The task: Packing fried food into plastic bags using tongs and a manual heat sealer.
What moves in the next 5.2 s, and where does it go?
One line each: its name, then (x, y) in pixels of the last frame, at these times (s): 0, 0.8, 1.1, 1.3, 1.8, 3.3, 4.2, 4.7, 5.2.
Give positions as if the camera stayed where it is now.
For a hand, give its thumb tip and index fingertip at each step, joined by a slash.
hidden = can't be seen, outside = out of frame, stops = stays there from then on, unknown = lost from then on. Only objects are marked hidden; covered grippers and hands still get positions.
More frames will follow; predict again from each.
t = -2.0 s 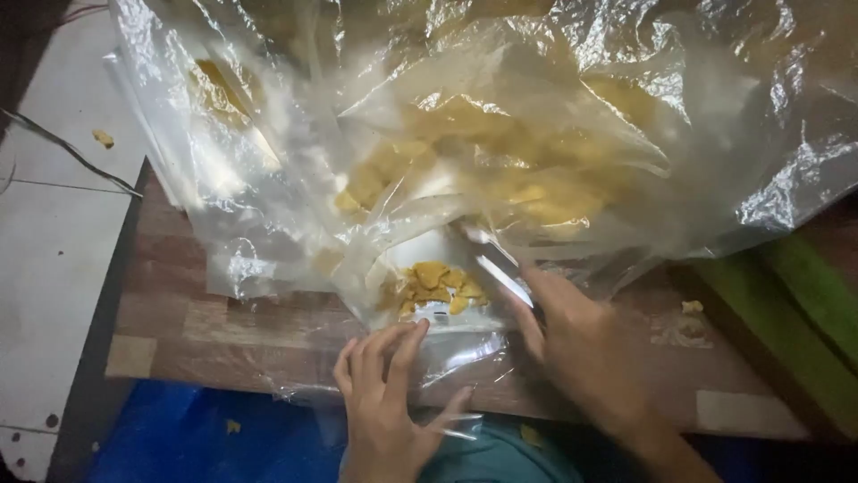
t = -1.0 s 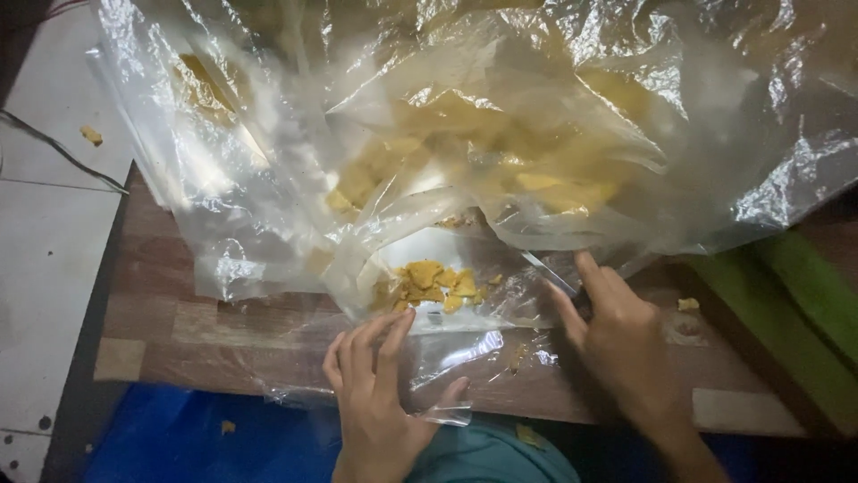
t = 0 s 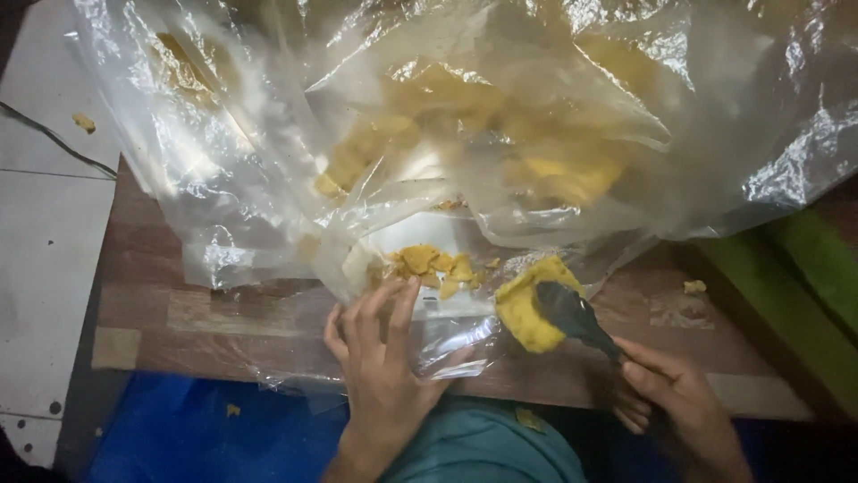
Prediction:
metal tongs with black tips: (593, 333) (573, 377) (549, 374) (552, 373) (579, 396) (513, 246) (491, 249) (517, 256) (521, 266)
small clear plastic bag: (432, 349) (453, 356) (456, 360) (461, 359) (458, 361) (438, 347) (421, 347) stops
flat squarish yellow fried piece: (536, 305) (509, 369) (496, 377) (481, 352) (414, 337) (410, 323) (372, 337) (373, 346) (363, 343)
left hand: (475, 352)/(415, 285) (489, 349)/(467, 298) (527, 373)/(512, 321) (507, 349)/(518, 322) (492, 363)/(502, 318) (477, 378)/(443, 299) (440, 386)/(409, 316) (432, 403)/(387, 297) (470, 383)/(426, 354)
right hand: (626, 372)/(592, 339) (618, 405)/(593, 369) (579, 401)/(549, 364) (574, 413)/(551, 357) (607, 445)/(587, 377) (523, 270)/(558, 282) (494, 282)/(545, 288) (521, 286)/(537, 260) (528, 304)/(544, 256)

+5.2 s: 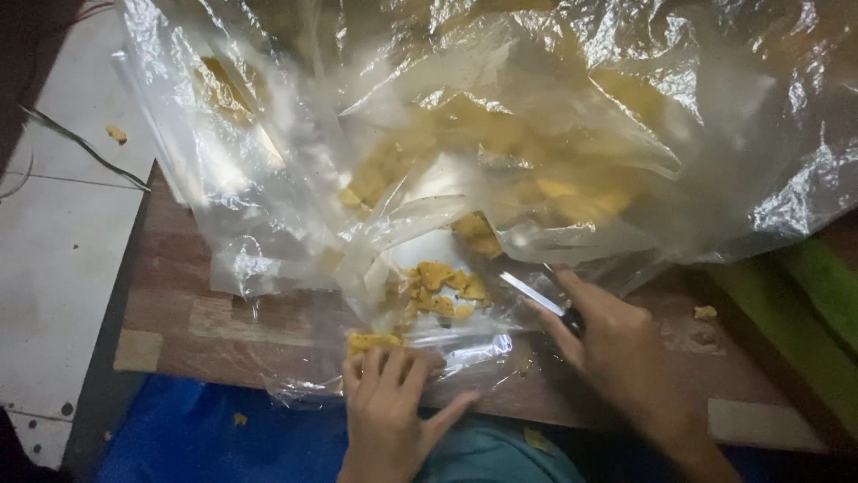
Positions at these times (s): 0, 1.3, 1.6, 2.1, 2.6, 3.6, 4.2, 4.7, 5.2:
metal tongs with black tips: (532, 282) (657, 437) (663, 453) (621, 422) (610, 404) (584, 391) (613, 390) (669, 341) (742, 359)
small clear plastic bag: (432, 362) (496, 364) (519, 363) (525, 359) (528, 354) (501, 345) (498, 348) (504, 338) (453, 357)
flat squarish yellow fried piece: (377, 352) hidden (471, 347) (471, 331) (466, 326) hidden hidden hidden (444, 384)
curled yellow fried piece: hidden (593, 383) (596, 398) (571, 380) (556, 388) (535, 376) (535, 343) (555, 304) (455, 349)
left hand: (480, 395)/(437, 364) (543, 389)/(534, 383) (581, 374)/(576, 367) (582, 392)/(586, 379) (561, 393)/(580, 391) (506, 338)/(534, 311) (537, 362)/(477, 304) (537, 339)/(481, 277) (507, 384)/(421, 287)
right hand: (538, 319)/(554, 273) (697, 471)/(634, 443) outside/(663, 442) (663, 457)/(605, 415) (647, 435)/(601, 430) (609, 411)/(555, 412) (643, 434)/(610, 373) (702, 387)/(689, 332) (853, 463)/(830, 371)

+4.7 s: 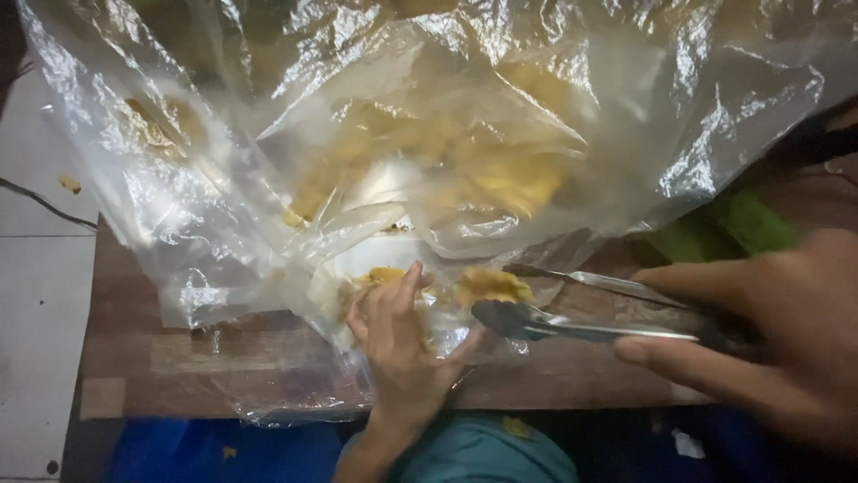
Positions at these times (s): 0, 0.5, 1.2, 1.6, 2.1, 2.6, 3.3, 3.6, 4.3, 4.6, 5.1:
metal tongs with black tips: (597, 309) (679, 317) (504, 214) (458, 209) (483, 254) (518, 250) (710, 325) (706, 347) (663, 377) (678, 376) (636, 277)
small clear plastic bag: (449, 329) (373, 353) (371, 365) (424, 369) (426, 365) (428, 368) (435, 378) (446, 382) (451, 387) (448, 379) (453, 354)
flat squarish yellow fried piece: hidden (366, 380) (374, 399) hidden hidden hidden hidden hidden hidden hidden hidden
curled yellow fried piece: (491, 288) (376, 345) (363, 337) (433, 363) (433, 362) (435, 364) (438, 378) (444, 390) (444, 396) (439, 388) (453, 359)
large round yellow fried piece: hidden hidden hidden hidden hidden hidden (607, 284) (586, 327) (524, 368) (525, 350) (490, 278)
left hand: (483, 325)/(419, 273) (435, 371)/(330, 289) (354, 352)/(359, 312) (451, 408)/(425, 333) (439, 403)/(435, 341) (439, 409)/(440, 337) (447, 423)/(450, 356) (454, 427)/(436, 406) (457, 437)/(467, 363) (459, 427)/(462, 347) (469, 396)/(448, 301)
right hand: (626, 348)/(616, 298) (783, 400)/(755, 316) (503, 241)/(532, 208) (450, 227)/(511, 262) (485, 285)/(500, 235) (537, 282)/(543, 244) (752, 360)/(716, 335) (758, 369)/(707, 333) (708, 393)/(655, 353) (733, 398)/(674, 352) (680, 316)/(659, 249)

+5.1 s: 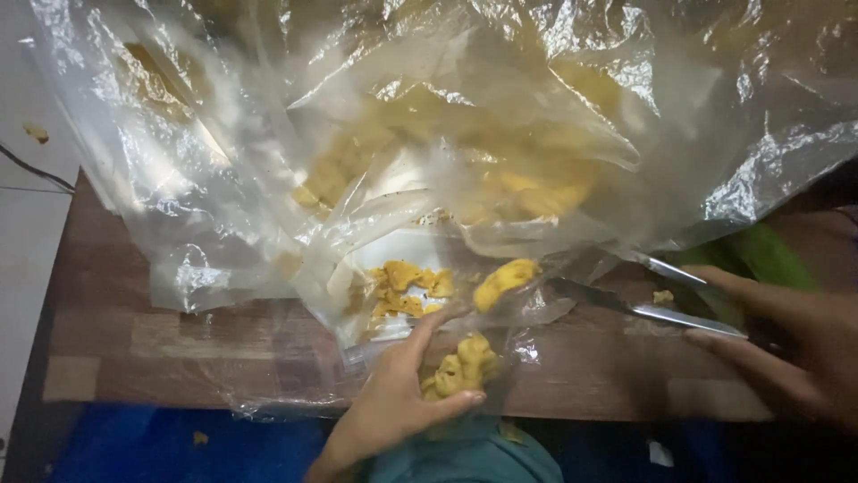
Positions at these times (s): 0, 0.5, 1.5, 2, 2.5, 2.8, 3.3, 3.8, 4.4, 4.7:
metal tongs with black tips: (657, 295) (624, 337) (673, 359) (656, 393) (666, 412) (673, 403) (653, 412) (609, 411) (562, 296) (561, 250)
small clear plastic bag: (469, 360) (472, 361) (494, 382) (509, 404) (516, 417) (515, 413) (512, 419) (509, 415) (461, 387) (459, 386)
curled yellow fried piece: (469, 365) (454, 378) hidden hidden hidden hidden hidden hidden hidden hidden
large round yellow fried piece: (505, 283) (501, 333) (520, 371) (529, 409) (532, 422) (526, 417) (519, 418) (498, 406) (451, 391) (449, 391)
left hand: (485, 405)/(465, 304) (476, 410)/(474, 326) (481, 425)/(490, 355) (492, 452)/(512, 378) (491, 442)/(520, 385) (488, 440)/(507, 379) (501, 442)/(515, 377) (499, 444)/(513, 360) (474, 427)/(457, 329) (469, 432)/(459, 341)
right hand: (699, 339)/(683, 270) (676, 385)/(648, 296) (735, 408)/(699, 327) (731, 434)/(691, 355) (725, 446)/(677, 369) (749, 423)/(708, 355) (726, 445)/(681, 367) (650, 446)/(606, 372) (585, 339)/(575, 271) (573, 292)/(591, 218)

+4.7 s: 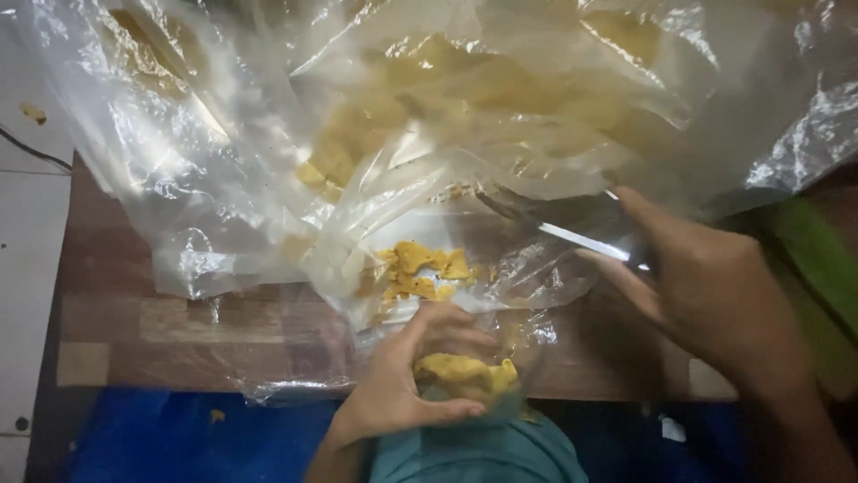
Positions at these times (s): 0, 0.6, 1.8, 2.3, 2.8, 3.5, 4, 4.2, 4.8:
metal tongs with black tips: (583, 225) (515, 234) (637, 309) (668, 361) (720, 368) (648, 263) (646, 301) stops
small clear plastic bag: (476, 369) (479, 370) (474, 370) (475, 370) (480, 365) (483, 365) (528, 356) (539, 291) (545, 269)
large round yellow fried piece: (465, 374) (467, 378) (459, 381) (465, 381) (459, 376) (464, 381) (501, 374) hidden hidden
small yellow fried piece: hidden hidden (534, 269) (549, 333) (501, 353) (500, 355) (549, 345) (570, 284) (583, 254)
left hand: (487, 416)/(475, 322) (482, 415)/(483, 324) (477, 419)/(481, 323) (481, 420)/(483, 328) (486, 414)/(491, 321) (486, 412)/(487, 332) (539, 416)/(531, 308) (565, 362)/(542, 234) (535, 225)/(530, 205)
right hand: (596, 270)/(617, 191) (527, 259)/(564, 271) (682, 356)/(665, 289) (741, 415)/(696, 323) (764, 432)/(735, 318) (597, 292)/(667, 257) (620, 387)/(586, 271) (612, 245)/(587, 227) (612, 209)/(607, 197)

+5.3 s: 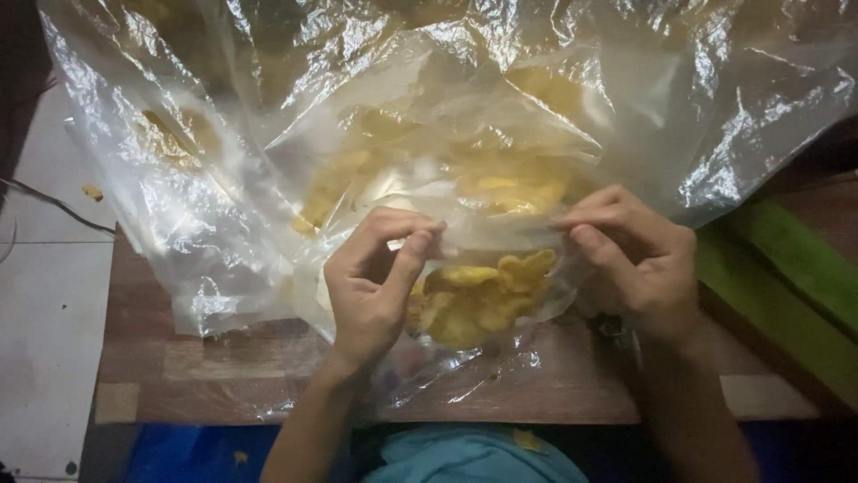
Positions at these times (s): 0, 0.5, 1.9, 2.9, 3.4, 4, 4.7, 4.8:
small clear plastic bag: (489, 284) (494, 282) (508, 270) outside outside outside outside outside
small yellow fried piece: (527, 271) (531, 263) (549, 257) outside outside outside outside hidden
left hand: (427, 235)/(440, 231) (433, 238)/(436, 229) (444, 244)/(434, 225) outside outside outside outside outside
right hand: (577, 232)/(561, 225) (576, 217)/(580, 212) (592, 225)/(595, 208) outside outside outside outside outside

